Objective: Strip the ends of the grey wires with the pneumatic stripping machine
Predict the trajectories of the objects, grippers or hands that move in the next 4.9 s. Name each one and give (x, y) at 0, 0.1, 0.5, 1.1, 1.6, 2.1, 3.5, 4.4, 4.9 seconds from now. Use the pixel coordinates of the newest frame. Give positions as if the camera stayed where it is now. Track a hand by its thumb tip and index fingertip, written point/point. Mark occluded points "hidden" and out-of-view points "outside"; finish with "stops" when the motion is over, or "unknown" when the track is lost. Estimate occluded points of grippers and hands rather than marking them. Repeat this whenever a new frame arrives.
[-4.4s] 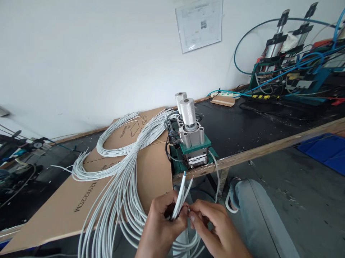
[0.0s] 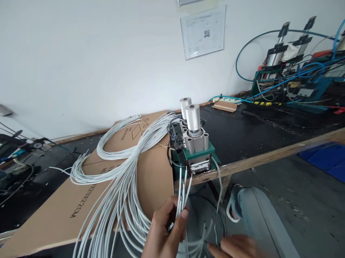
bunch of grey wires: (181, 201) (183, 203) (173, 197) (176, 205) (179, 206) (171, 205) (174, 203) (179, 203) (163, 195)
single grey wire: hidden (201, 222) (197, 215) (193, 224) (196, 228) (187, 232) (188, 231) (193, 219) (203, 190)
left hand: (188, 208)/(188, 219) (190, 212)/(188, 224) (182, 204)/(182, 209) (189, 204)/(192, 215) (190, 217)/(189, 223) (185, 201)/(186, 221) (187, 201)/(185, 217) (193, 202)/(188, 213) (178, 190)/(172, 185)

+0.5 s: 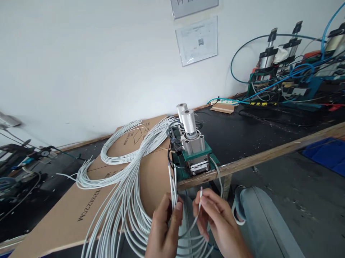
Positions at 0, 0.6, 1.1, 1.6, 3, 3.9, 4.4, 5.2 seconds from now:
bunch of grey wires: (174, 197) (178, 204) (181, 205) (173, 204) (176, 202) (181, 202) (165, 195) (168, 196)
single grey wire: (197, 213) (194, 223) (197, 227) (189, 230) (190, 229) (194, 218) (203, 190) (202, 188)
left hand: (183, 203)/(184, 208) (190, 203)/(194, 214) (192, 216)/(191, 222) (186, 200)/(187, 220) (188, 200)/(187, 216) (194, 201)/(189, 212) (178, 189)/(174, 186) (181, 191)/(176, 190)
right hand: (200, 196)/(194, 210) (192, 212)/(194, 230) (194, 219)/(198, 238) (189, 214)/(184, 228) (192, 212)/(184, 225) (201, 240)/(189, 224) (208, 182)/(200, 177) (207, 178)/(200, 174)

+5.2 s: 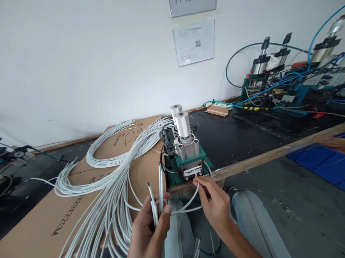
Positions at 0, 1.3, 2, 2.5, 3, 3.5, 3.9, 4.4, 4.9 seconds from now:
bunch of grey wires: (158, 206) (170, 223) (169, 212) (175, 214) (163, 207) (165, 206) (167, 207) (168, 210) (171, 211)
single grey wire: (195, 195) (193, 213) hidden hidden hidden hidden hidden hidden hidden
single grey wire: hidden hidden hidden (199, 255) (179, 230) (184, 243) (187, 248) (200, 257) (188, 251)
left hand: (172, 201)/(167, 198) (177, 228)/(176, 220) (176, 221)/(173, 227) (191, 228)/(179, 229) (179, 206)/(179, 209) (182, 211)/(183, 223) (181, 222)/(178, 228) (180, 220)/(178, 232) (182, 226)/(181, 237)
right hand: (201, 184)/(193, 180) (197, 252)/(189, 223) unknown

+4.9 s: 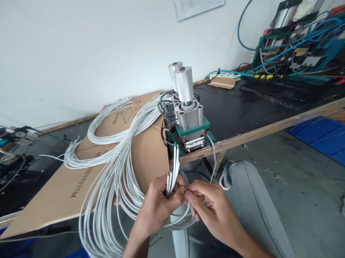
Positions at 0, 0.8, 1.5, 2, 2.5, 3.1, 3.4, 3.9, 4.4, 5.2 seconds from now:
bunch of grey wires: (172, 178) (182, 181) (165, 175) (169, 178) (167, 173) (147, 165) (152, 159) stops
single grey wire: (188, 206) (192, 208) (178, 199) (181, 200) (181, 191) (191, 167) (194, 165) stops
left hand: (183, 189)/(182, 197) (182, 196)/(179, 202) (179, 177)/(177, 190) (182, 176)/(181, 186) (182, 172)/(178, 179) (164, 157)/(165, 161) (169, 151)/(170, 155) (170, 154)/(170, 157) (170, 153)/(171, 155) (170, 151)/(170, 155)
right hand: (186, 193)/(189, 208) (187, 196)/(200, 214) (180, 186)/(174, 196) (182, 187)/(177, 198) (187, 209)/(177, 204) (195, 173)/(187, 169) (198, 166)/(190, 162) (198, 164)/(189, 160) (199, 161)/(190, 158) (199, 160)/(190, 158)

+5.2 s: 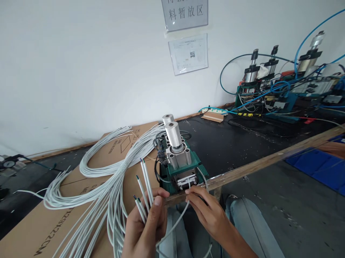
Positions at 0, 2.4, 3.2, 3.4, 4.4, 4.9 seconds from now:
bunch of grey wires: (145, 201) (166, 225) (166, 229) (168, 230) (166, 227) (166, 227)
single grey wire: hidden hidden (183, 253) (182, 257) (177, 256) outside
left hand: (162, 194)/(163, 195) (172, 230)/(177, 230) (184, 229)/(181, 244) (184, 231)/(181, 241) (177, 226)/(176, 243) (182, 226)/(181, 238)
right hand: (195, 200)/(184, 197) (192, 255)/(183, 230) unknown

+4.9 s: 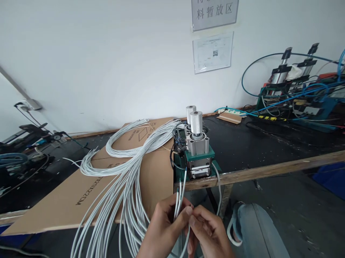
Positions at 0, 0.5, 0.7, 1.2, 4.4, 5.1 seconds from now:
bunch of grey wires: (179, 202) (182, 192) (169, 184) (174, 185) (177, 214) (177, 213)
single grey wire: (189, 229) (194, 213) (203, 198) (203, 190) hidden hidden
left hand: (194, 203)/(191, 215) (193, 194)/(192, 201) (179, 183)/(183, 186) (185, 183)/(187, 189) (185, 221)/(182, 229) (190, 221)/(189, 228)

